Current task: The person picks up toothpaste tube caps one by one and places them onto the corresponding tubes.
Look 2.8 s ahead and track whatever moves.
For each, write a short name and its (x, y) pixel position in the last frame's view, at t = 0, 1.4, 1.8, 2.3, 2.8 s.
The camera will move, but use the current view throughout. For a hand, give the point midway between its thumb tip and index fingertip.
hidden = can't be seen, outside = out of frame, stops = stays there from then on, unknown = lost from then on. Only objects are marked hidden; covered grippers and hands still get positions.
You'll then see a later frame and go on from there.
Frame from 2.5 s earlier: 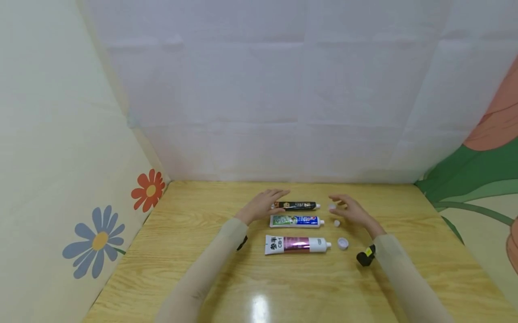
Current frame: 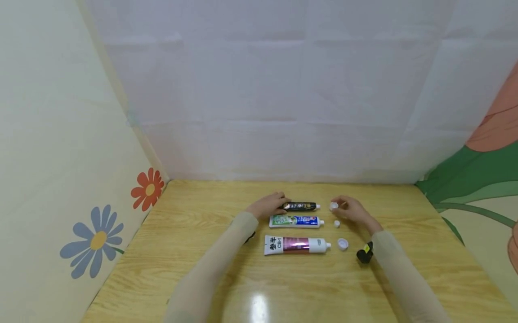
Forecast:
black toothpaste tube: (296, 206) (298, 197) stops
left hand: (281, 208) (279, 198) stops

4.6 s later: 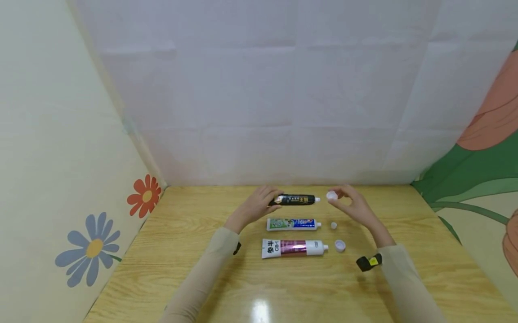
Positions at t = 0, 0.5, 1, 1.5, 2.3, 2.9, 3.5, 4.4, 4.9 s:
left hand: (274, 200) (274, 200) (273, 197) (272, 196) (273, 199) (274, 200) (276, 202) (281, 208) (284, 210)

